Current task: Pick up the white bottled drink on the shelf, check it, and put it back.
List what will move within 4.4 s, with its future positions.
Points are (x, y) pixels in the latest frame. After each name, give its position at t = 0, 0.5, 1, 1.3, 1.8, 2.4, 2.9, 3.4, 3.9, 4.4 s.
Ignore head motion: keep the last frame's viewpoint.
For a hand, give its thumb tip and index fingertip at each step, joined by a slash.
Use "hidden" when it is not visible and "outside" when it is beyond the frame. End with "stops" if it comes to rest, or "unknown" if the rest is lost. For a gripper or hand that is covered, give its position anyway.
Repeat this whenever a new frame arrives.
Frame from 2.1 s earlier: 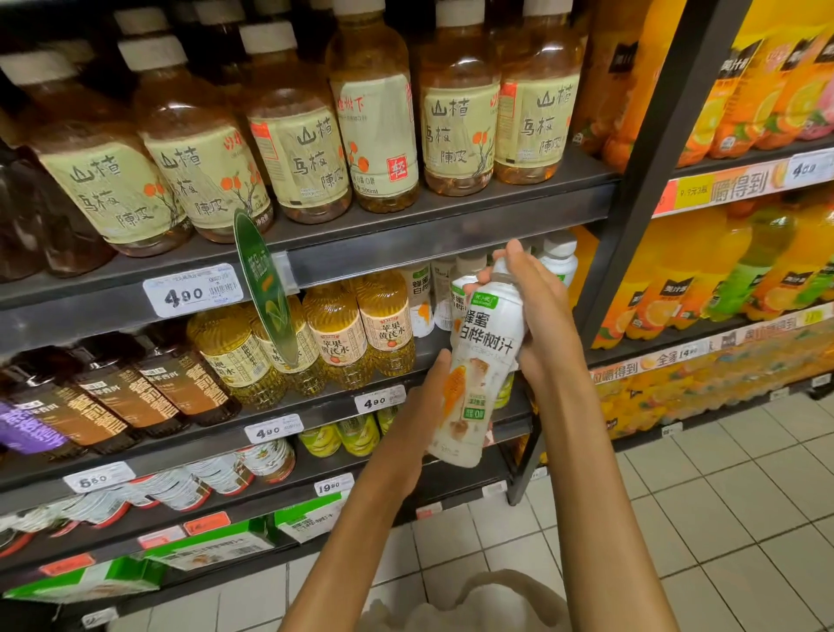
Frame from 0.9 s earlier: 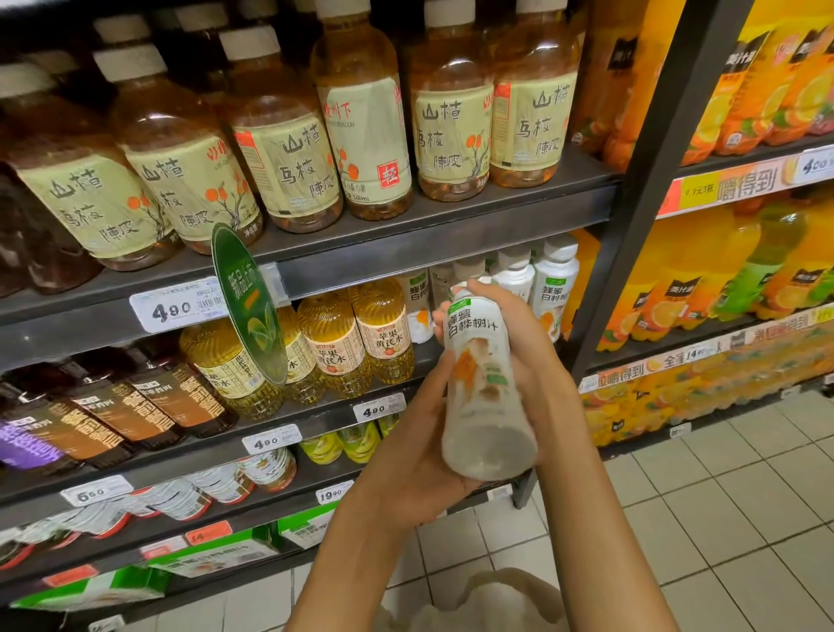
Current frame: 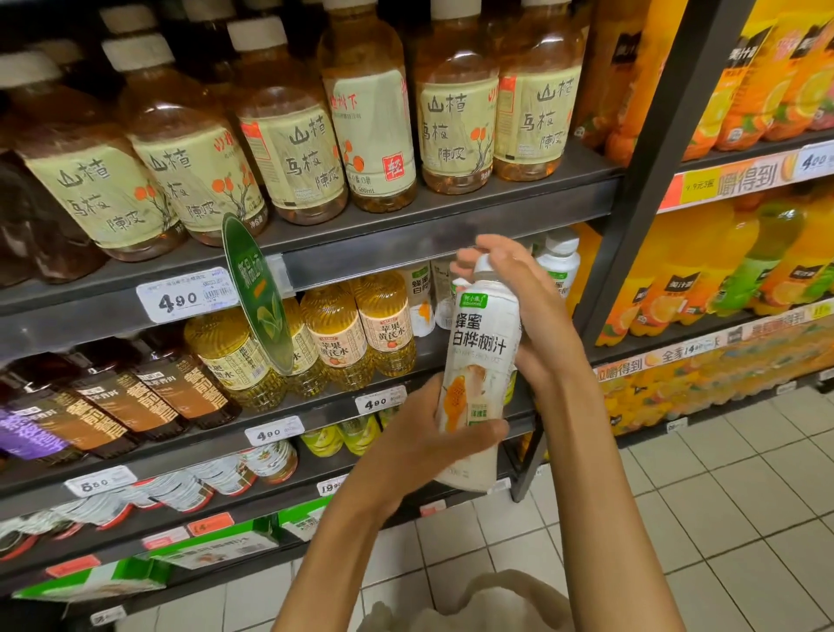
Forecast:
white bottled drink: (478, 371) (471, 341) (462, 328) (441, 339) (435, 329) (426, 321) stops
white bottled drink: (471, 275) (471, 275) (471, 275) (471, 275) (471, 275) (471, 275) (461, 305) (480, 333) (498, 400) (478, 380)
left hand: (514, 425)/(494, 383) (486, 383)/(458, 329) (476, 373)/(443, 344) (461, 366)/(424, 351) (447, 360)/(425, 360) (444, 354)/(429, 331) (442, 352)/(438, 326) (499, 370)/(479, 324) (499, 394)/(526, 415) (470, 376)/(545, 424)
right hand: (487, 253)/(473, 244) (460, 346)/(447, 283) (448, 318)/(443, 276) (432, 352)/(419, 313) (421, 318)/(430, 281) (424, 286)/(438, 288) (460, 277)/(476, 281) (468, 286)/(475, 263) (517, 254)/(474, 289) (535, 247)/(482, 261)

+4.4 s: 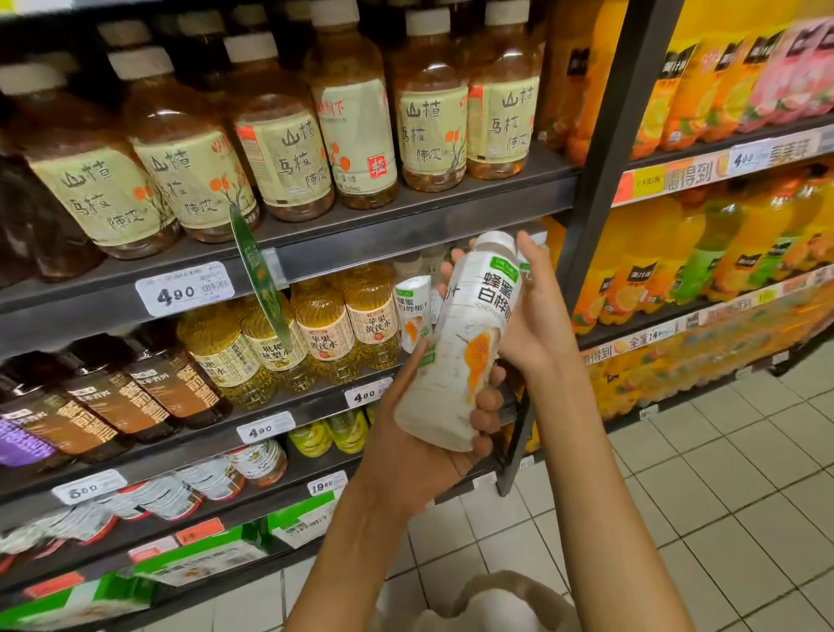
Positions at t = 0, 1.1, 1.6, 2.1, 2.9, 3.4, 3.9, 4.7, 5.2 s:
white bottled drink: (463, 345) (489, 358) (497, 357) (509, 357) (474, 338) (457, 314) (456, 309) (451, 290) (453, 297)
white bottled drink: (490, 249) (490, 249) (490, 249) (490, 249) (490, 249) (490, 249) (490, 249) (490, 249) (486, 266)
left hand: (456, 343)/(522, 382) (458, 347)/(534, 396) (466, 344)/(538, 379) (504, 368)/(532, 380) (484, 370)/(463, 318) (469, 352)/(450, 340) (465, 346)/(459, 340) (459, 327)/(449, 323) (471, 346)/(470, 334)
right hand: (507, 232)/(462, 248) (526, 232)/(484, 235) (518, 231)/(480, 242) (512, 254)/(484, 273) (464, 367)/(440, 305) (450, 311)/(462, 273) (447, 313)/(463, 276) (452, 281)/(469, 267) (485, 266)/(495, 260)

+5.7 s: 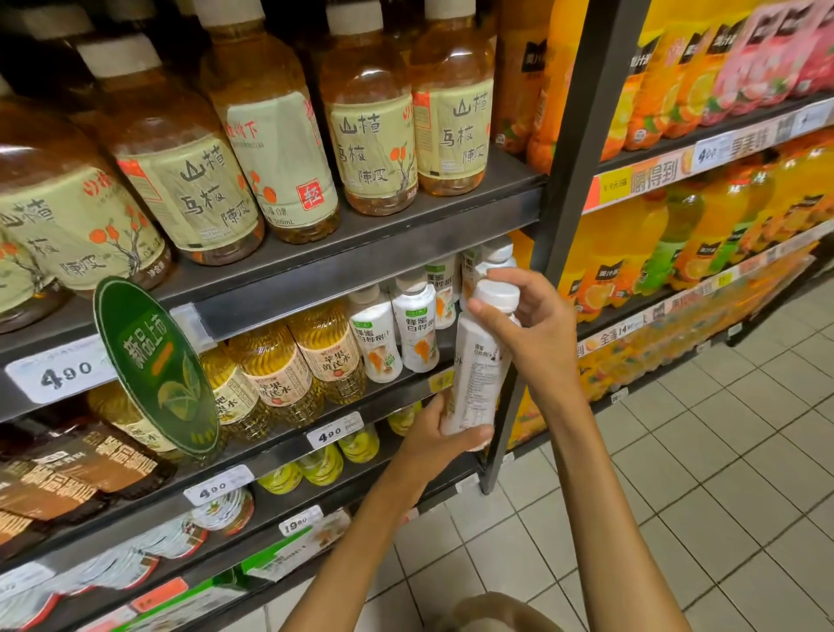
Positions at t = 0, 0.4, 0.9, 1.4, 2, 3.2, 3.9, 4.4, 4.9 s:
white bottled drink: (480, 365) (480, 403) (473, 416) (480, 426) (469, 427) (460, 409) (492, 410) (500, 403) (490, 389)
left hand: (490, 430)/(475, 389) (487, 444)/(506, 424) (443, 419)/(498, 430) (446, 415)/(526, 459) (435, 415)/(523, 473) (429, 393)/(499, 375) (504, 470)/(481, 425) (504, 442)/(485, 383) (490, 407)/(494, 399)
right hand: (470, 303)/(487, 277) (482, 301)/(469, 284) (492, 281)/(452, 291) (507, 272)/(466, 279) (495, 264)/(452, 278) (466, 308)/(439, 322) (490, 302)/(477, 267) (478, 405)/(469, 331) (490, 280)/(480, 261)

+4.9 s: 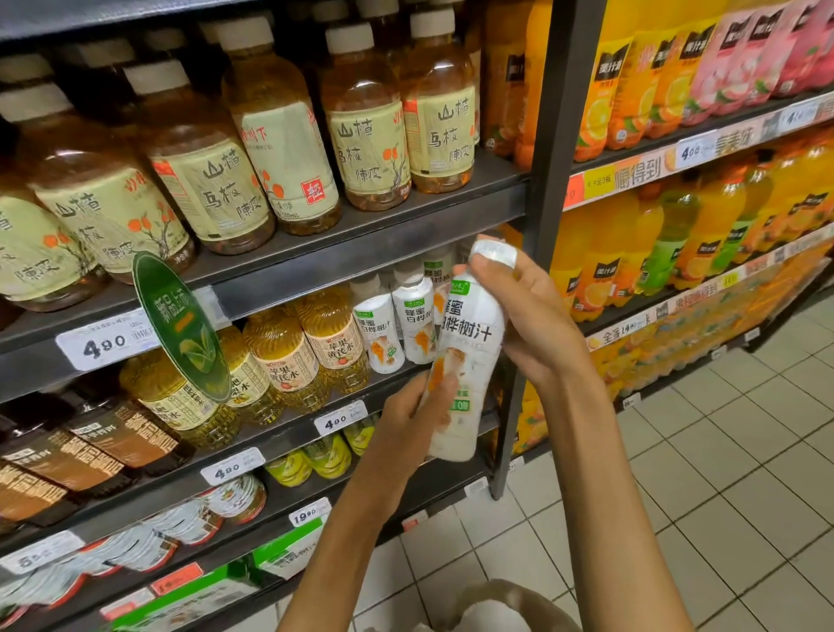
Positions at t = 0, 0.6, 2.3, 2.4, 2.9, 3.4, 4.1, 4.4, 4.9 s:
white bottled drink: (467, 352) (472, 341) (446, 271) (448, 280) stops
white bottled drink: (483, 252) (483, 252) (483, 252) (476, 255) (482, 278) (493, 335) (458, 370) (466, 381) (460, 391)
left hand: (467, 368)/(476, 368) (469, 371)/(478, 377) (460, 328)/(459, 321) (449, 325)/(454, 326) (471, 352)/(471, 337) (497, 403)/(485, 363) (441, 369)/(501, 408) (460, 375)/(482, 380) (428, 377)/(486, 393)
right hand: (468, 258)/(463, 245) (475, 268)/(472, 260) (466, 269)/(477, 246) (480, 257)/(483, 241) (482, 272)/(497, 257) (515, 267)/(524, 251) (506, 248)/(461, 269) (496, 251)/(461, 270) (493, 246)/(468, 266)

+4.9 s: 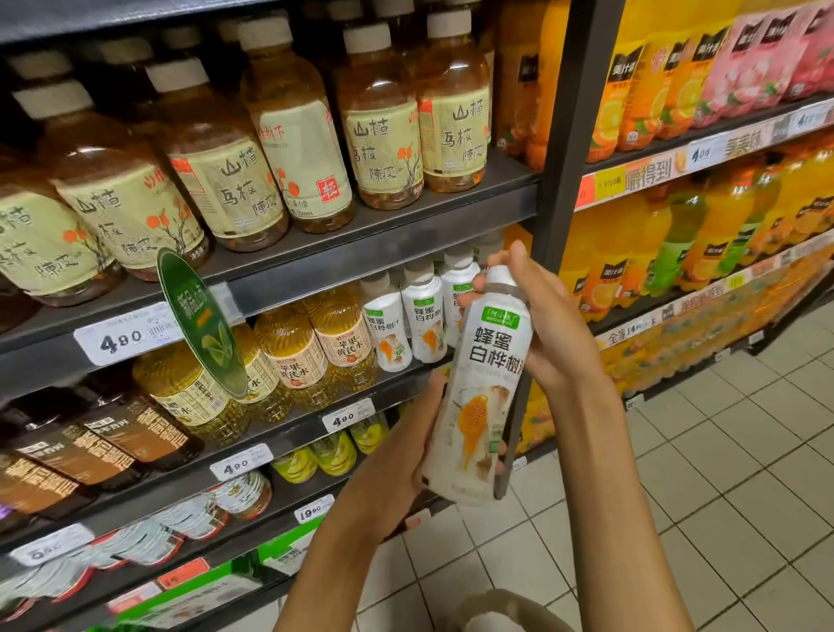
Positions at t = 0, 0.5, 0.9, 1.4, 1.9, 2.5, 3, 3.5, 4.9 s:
white bottled drink: (480, 388) (500, 373) (505, 369) (500, 352) (479, 332) (477, 353) (491, 320) (493, 302) (490, 288)
left hand: (442, 376)/(498, 392) (488, 357)/(552, 387) (495, 357)/(548, 383) (520, 429)/(527, 390) (489, 380)/(483, 323) (485, 371)/(492, 361) (510, 361)/(494, 339) (507, 332)/(504, 323) (494, 335)/(496, 323)
right hand: (508, 246)/(482, 266) (507, 252)/(473, 260) (512, 263)/(482, 283) (544, 218)/(501, 218) (470, 334)/(452, 263) (478, 257)/(469, 250) (464, 310)/(489, 264) (481, 294)/(488, 255) (503, 290)/(509, 236)

